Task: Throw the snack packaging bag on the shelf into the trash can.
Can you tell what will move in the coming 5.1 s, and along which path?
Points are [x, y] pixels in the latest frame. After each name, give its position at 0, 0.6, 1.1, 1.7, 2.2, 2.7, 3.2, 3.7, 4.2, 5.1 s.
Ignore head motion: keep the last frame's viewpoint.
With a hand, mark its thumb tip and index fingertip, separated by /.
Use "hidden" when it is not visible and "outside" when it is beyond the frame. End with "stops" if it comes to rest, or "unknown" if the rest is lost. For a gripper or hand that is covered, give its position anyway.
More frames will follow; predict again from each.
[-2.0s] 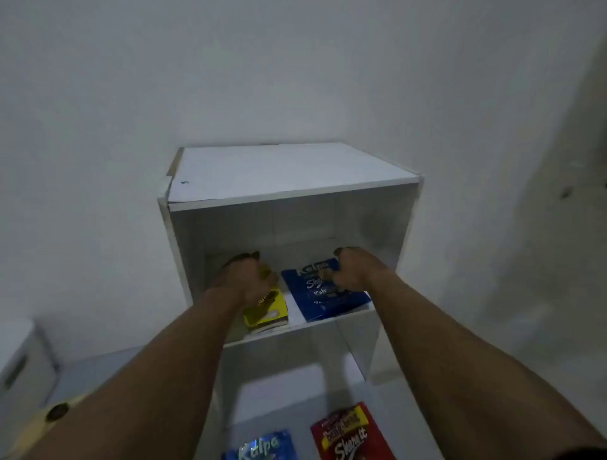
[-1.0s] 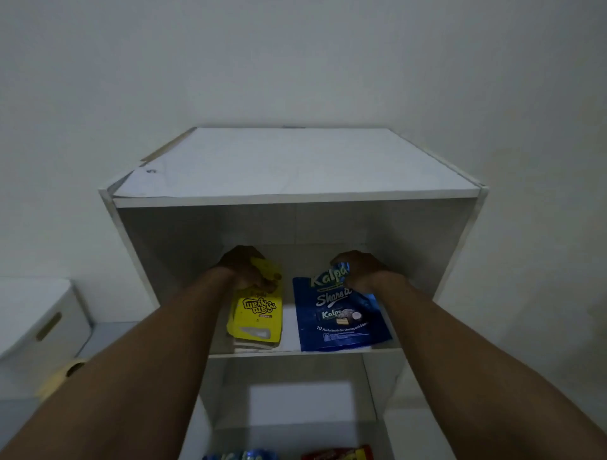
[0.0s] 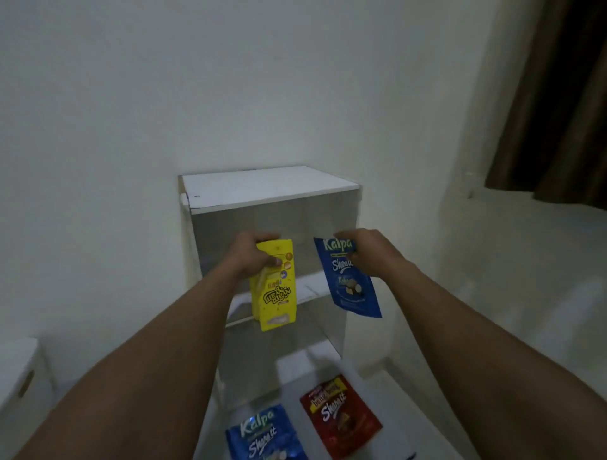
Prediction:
yellow snack pouch: [276, 285] [410, 358] outside outside outside stops
blue Kalpa snack pouch: [347, 276] [514, 407] outside outside outside stops
blue Kalpa snack pouch: [265, 438] [265, 438] [265, 438] [265, 438] [265, 438] [265, 438] [265, 438] [265, 438] outside [275, 419]
red Beng-Beng snack pouch: [340, 414] [340, 414] [340, 414] [340, 414] [340, 414] [340, 414] [340, 414] [340, 414] [342, 422] [344, 397]
left hand: [278, 266]/[275, 239] [429, 344]/[425, 305] outside/[499, 431] outside outside [414, 391]/[391, 369] [303, 408]/[282, 387] [279, 429]/[261, 422] [274, 449]/[244, 414] [268, 380]/[277, 369]
right hand: [354, 254]/[339, 232] [548, 389]/[526, 349] outside outside outside [469, 393]/[474, 371] [362, 386]/[371, 368] [328, 410]/[326, 391] [333, 413]/[322, 380] [345, 368]/[326, 356]

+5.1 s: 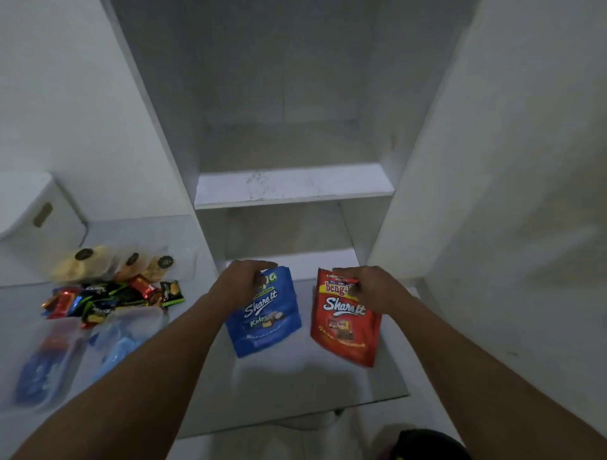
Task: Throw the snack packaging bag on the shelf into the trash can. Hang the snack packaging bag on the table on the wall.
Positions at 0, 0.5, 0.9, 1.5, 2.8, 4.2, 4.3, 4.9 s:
blue Kalpa snack pouch: [264, 312] [343, 336] [478, 436] outside hidden hidden hidden hidden
red Beng-Beng snack pouch: [345, 316] [462, 405] outside outside hidden hidden hidden hidden
left hand: [259, 276]/[274, 266] [355, 291]/[376, 281] [496, 397]/[515, 388] [466, 444]/[477, 436] [328, 354]/[299, 304] [51, 250]/[50, 245] [65, 251]/[64, 246] [112, 238]/[123, 232]
right hand: [354, 289]/[336, 268] [497, 383]/[475, 334] outside outside [429, 366]/[457, 320] [94, 243]/[113, 230] [96, 244]/[114, 231] [110, 249]/[127, 239]

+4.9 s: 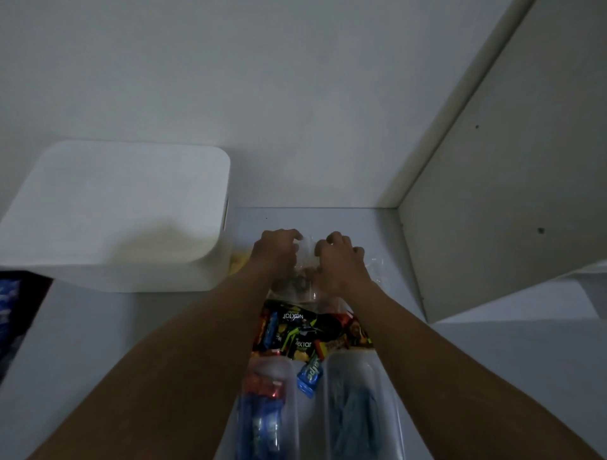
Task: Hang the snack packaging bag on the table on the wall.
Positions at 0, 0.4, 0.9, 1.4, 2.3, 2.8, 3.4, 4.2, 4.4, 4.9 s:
clear bag of yellow snack sticks: [254, 261] [283, 271] [292, 244] [331, 185] [346, 130] [363, 122] [364, 135] [365, 115] [372, 93] [366, 87]
left hand: [293, 245]/[298, 235] [282, 230]/[291, 231] [288, 189]/[294, 188] [343, 94]/[339, 96] outside outside outside outside outside outside
right hand: [306, 266]/[316, 250] [310, 261]/[316, 264] [345, 217]/[344, 226] [389, 92]/[387, 106] outside/[442, 1] outside outside outside outside outside

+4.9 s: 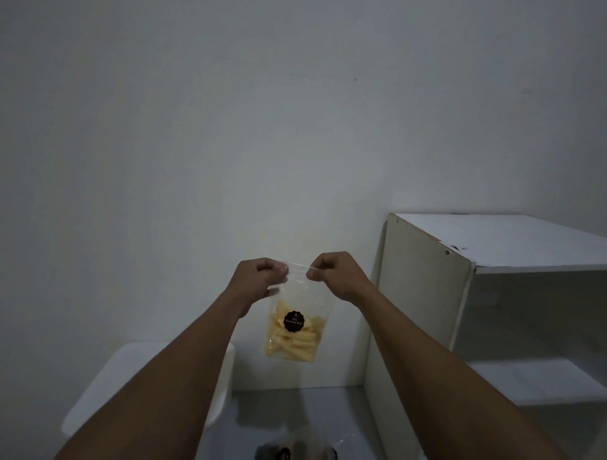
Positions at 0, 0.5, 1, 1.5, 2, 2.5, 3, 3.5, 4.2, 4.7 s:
right hand: [307, 273]/[310, 276] [304, 268]/[306, 272] [314, 277]/[317, 278] [324, 277]/[320, 278] [310, 277]/[310, 276] [317, 273]/[315, 276] [317, 272]/[314, 275] [322, 273]/[321, 275] [308, 274]/[308, 279] [299, 274]/[301, 280]

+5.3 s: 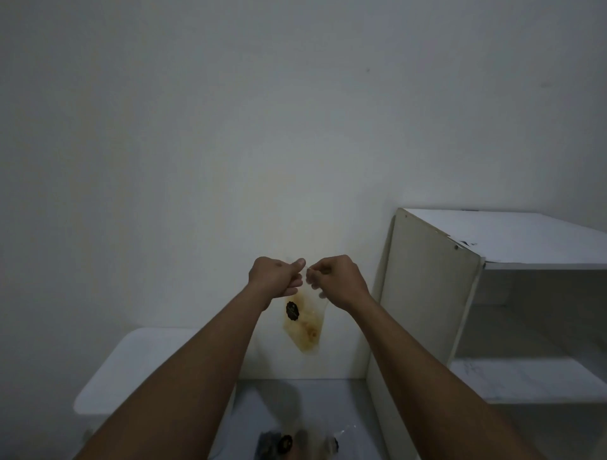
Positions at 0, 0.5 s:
left hand: [303, 260]/[297, 274] [298, 278]/[300, 278]
right hand: [310, 269]/[307, 277] [315, 285]/[310, 289]

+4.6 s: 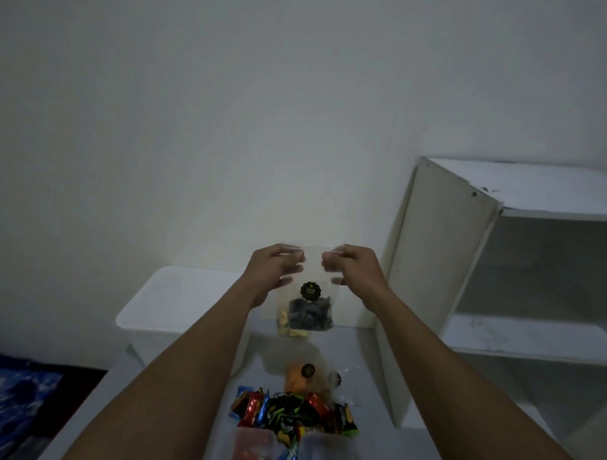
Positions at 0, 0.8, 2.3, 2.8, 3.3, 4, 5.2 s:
clear bag of dark snacks: [309, 295] [296, 277] [296, 258] [309, 267] [299, 270] [283, 290] [338, 315]
left hand: [302, 254]/[302, 254] [297, 225]/[299, 228] [296, 208]/[295, 214] [309, 216]/[304, 232] [311, 238]/[315, 240] [303, 254]/[305, 261] [323, 321]/[325, 320]
right hand: [325, 255]/[325, 262] [319, 230]/[317, 232] [331, 220]/[330, 224] [325, 236]/[326, 241] [319, 238]/[322, 250] [316, 255]/[314, 266] [354, 317]/[352, 307]

